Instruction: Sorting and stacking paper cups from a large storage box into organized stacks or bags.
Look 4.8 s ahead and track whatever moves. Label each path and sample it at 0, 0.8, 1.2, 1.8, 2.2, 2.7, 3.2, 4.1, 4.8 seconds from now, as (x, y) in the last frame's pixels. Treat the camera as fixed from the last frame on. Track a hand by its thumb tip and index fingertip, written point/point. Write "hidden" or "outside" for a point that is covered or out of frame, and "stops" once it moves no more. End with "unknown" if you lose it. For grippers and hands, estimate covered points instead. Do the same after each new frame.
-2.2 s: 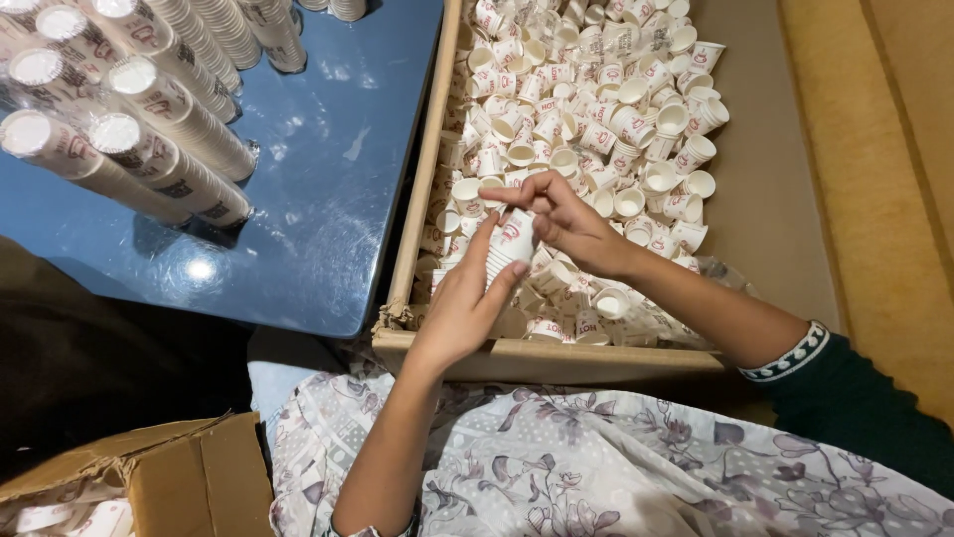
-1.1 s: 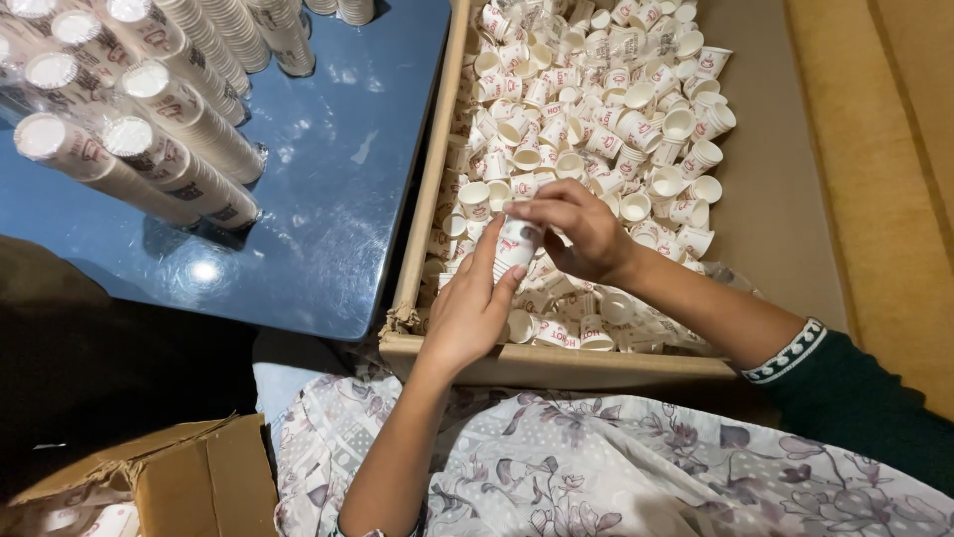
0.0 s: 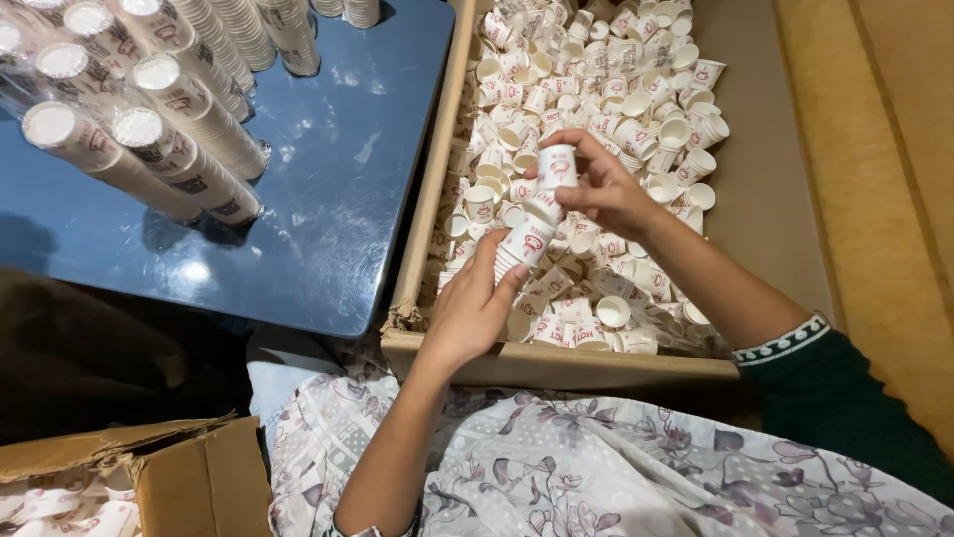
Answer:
tall stack of paper cups: (517, 257) (501, 241) (500, 244) (508, 244) (507, 233) (512, 234) (522, 223) (520, 225) (512, 221)
white paper cup: (556, 169) (508, 209) hidden hidden hidden hidden hidden hidden hidden
white paper cup: hidden hidden hidden (541, 181) (516, 192) hidden hidden hidden hidden
white paper cup: hidden hidden hidden hidden hidden hidden hidden (542, 145) (520, 182)
left hand: (520, 265)/(505, 230) (501, 246)/(481, 199) (501, 251)/(486, 208) (506, 256)/(497, 213) (504, 251)/(487, 193) (507, 255)/(492, 197) (512, 254)/(500, 196) (509, 250)/(499, 189) (505, 249)/(488, 189)
right hand: (556, 194)/(544, 148) (553, 179)/(525, 160) (498, 239)/(494, 221) (561, 177)/(533, 164) (530, 164)/(498, 155) (545, 238)/(540, 215) (538, 180)/(507, 160) (556, 134)/(550, 125) (530, 193)/(521, 179)

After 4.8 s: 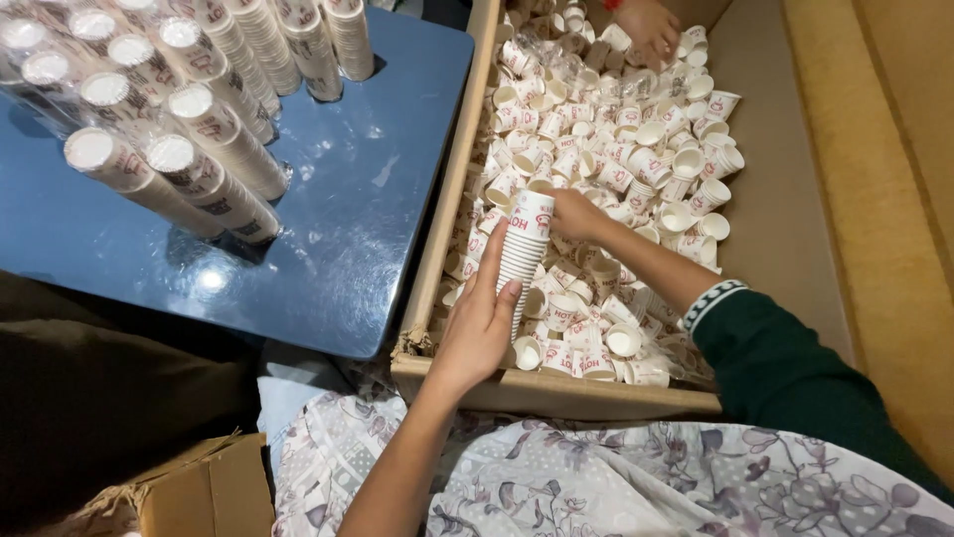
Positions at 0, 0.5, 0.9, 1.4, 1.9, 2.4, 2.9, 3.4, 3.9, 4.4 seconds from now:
tall stack of paper cups: (523, 251) (523, 251) (546, 254) (530, 261) (513, 253) (547, 268) (522, 225) (313, 244) (343, 245) (335, 225)
white paper cup: hidden hidden (588, 167) (537, 215) hidden hidden hidden hidden hidden hidden
white paper cup: hidden hidden hidden hidden hidden (572, 192) (534, 184) hidden hidden hidden
left hand: (516, 278)/(501, 219) (513, 281)/(503, 220) (530, 289)/(528, 227) (535, 297)/(505, 219) (521, 280)/(484, 214) (542, 301)/(526, 227) (517, 279)/(482, 210) (356, 274)/(293, 252) (368, 280)/(319, 251) (379, 254)/(315, 243)
right hand: (539, 221)/(530, 207) (531, 222)/(532, 207) (593, 167)/(572, 172) (544, 225)/(510, 218) (536, 300)/(533, 285) (588, 198)/(600, 188) (680, 154)/(643, 72) (615, 259)/(614, 220) (608, 272)/(603, 246) (623, 270)/(611, 246)

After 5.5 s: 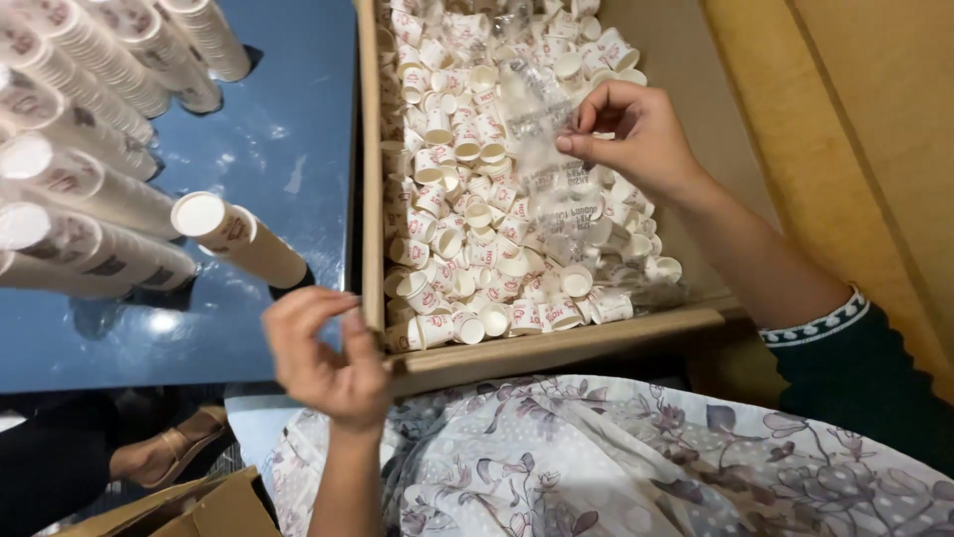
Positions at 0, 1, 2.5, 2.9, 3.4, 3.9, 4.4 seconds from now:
tall stack of paper cups: (238, 239) (238, 239) (238, 239) (238, 239) (238, 239) (242, 273) (217, 292)
clear plastic sleeve: (549, 164) (533, 116) (418, 255) (268, 185) (230, 194) (239, 256) (211, 282)
left hand: (349, 307)/(349, 304) (479, 305)/(450, 264) (234, 272)/(261, 274) (131, 265)/(171, 274) (151, 269)/(176, 282) (237, 296)/(233, 306) (215, 305)/(219, 314)
right hand: (568, 144)/(586, 129) (599, 124)/(605, 99) (299, 197)/(299, 207) (246, 242)/(245, 202) (216, 219)/(213, 223) (271, 253)/(281, 260) (245, 257)/(250, 262)

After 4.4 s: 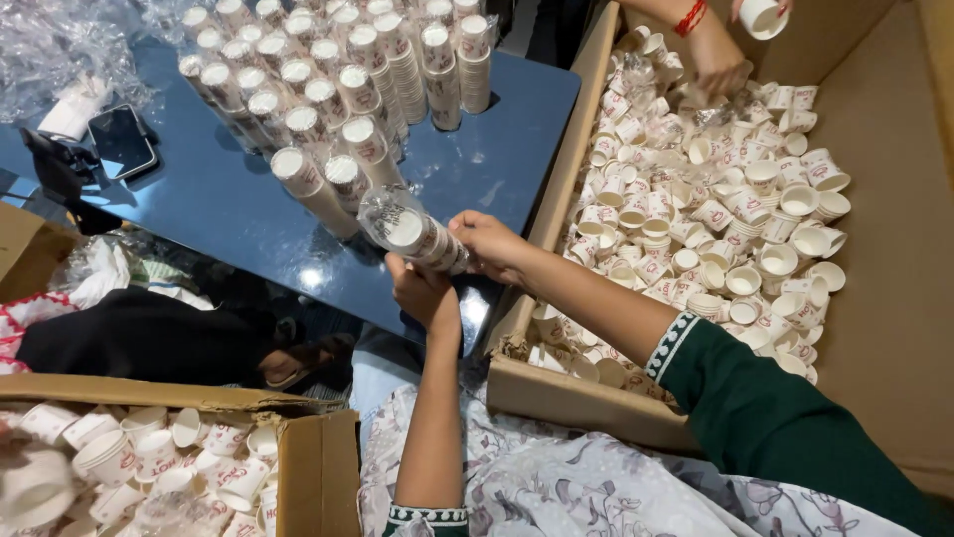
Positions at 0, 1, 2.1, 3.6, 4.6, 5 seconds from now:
tall stack of paper cups: (425, 242) (485, 371) (484, 360) (468, 352) (468, 304) (398, 293)
clear plastic sleeve: (414, 234) (487, 369) (489, 354) (472, 351) (472, 303) (402, 292)
left hand: (416, 251)/(413, 259) (418, 237)/(420, 243) (437, 270)/(444, 261) (440, 256)/(436, 229) (477, 296)/(439, 254) (453, 281)/(422, 255)
right hand: (448, 224)/(449, 230) (461, 245)/(455, 264) (477, 228)/(473, 231) (454, 226)/(445, 217) (465, 224)/(449, 226) (458, 225)/(430, 218)

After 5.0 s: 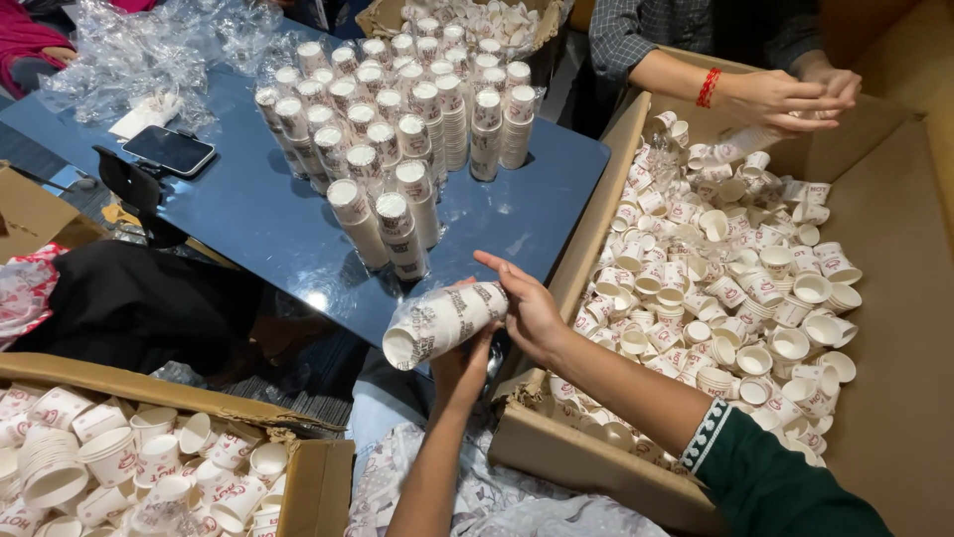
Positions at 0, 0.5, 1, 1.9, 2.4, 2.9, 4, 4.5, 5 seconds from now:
tall stack of paper cups: (444, 322) (426, 276) (401, 210) (401, 212) (404, 213) (404, 202) stops
clear plastic sleeve: (444, 322) (426, 276) (401, 210) (401, 212) (404, 213) (404, 202) stops
short stack of paper cups: hidden hidden hidden hidden hidden hidden hidden (695, 338) (662, 349)
left hand: (494, 318)/(468, 288) (451, 298)/(410, 286) (431, 240)/(385, 236) (429, 241)/(386, 240) (431, 244)/(386, 238) (479, 256)/(454, 244) (596, 379)/(603, 365) (593, 379)/(601, 363) (649, 371)/(626, 311)
right hand: (504, 265)/(476, 254) (515, 264)/(504, 256) (510, 266)/(500, 259) (508, 268)/(500, 261) (509, 271)/(502, 262) (662, 260)/(665, 252) (620, 409)/(610, 376) (672, 345)/(676, 317) (666, 330)/(656, 313)

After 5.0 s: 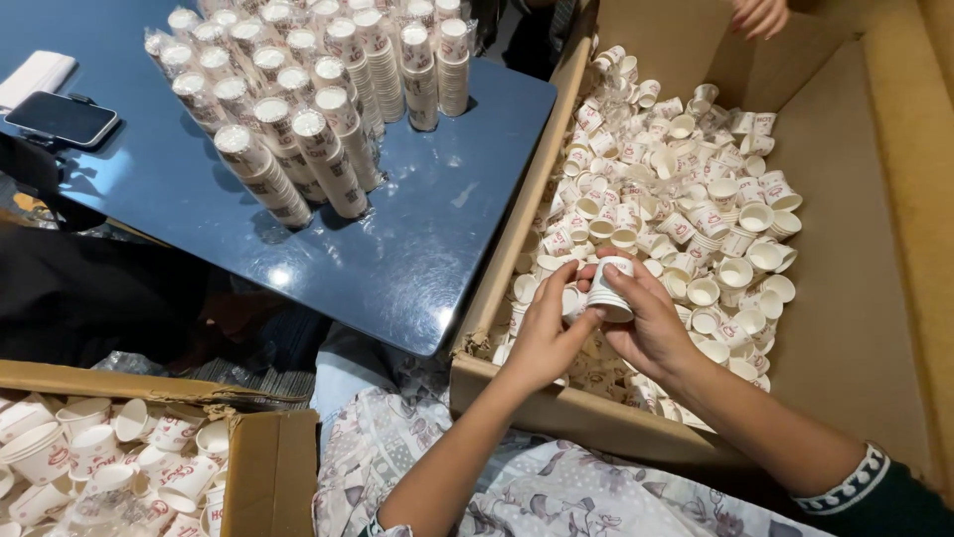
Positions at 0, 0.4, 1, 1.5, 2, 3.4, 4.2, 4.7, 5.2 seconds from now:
short stack of paper cups: (611, 289) (621, 276) (604, 301) (564, 299) (551, 284) (551, 286) (579, 296) (570, 302) (564, 299)
left hand: (599, 313)/(573, 256) (574, 291)/(595, 283) (571, 292)/(582, 279) (540, 284)/(549, 261) (532, 273)/(537, 264) (539, 281)/(543, 265) (590, 308)/(589, 280) (591, 322)/(573, 280) (579, 311)/(565, 274)
right hand: (613, 270)/(603, 254) (622, 262)/(613, 247) (613, 309)/(641, 267) (570, 313)/(561, 263) (591, 346)/(584, 319) (564, 348)/(557, 327) (586, 289)/(599, 246) (548, 350)/(533, 332) (593, 281)/(581, 237)

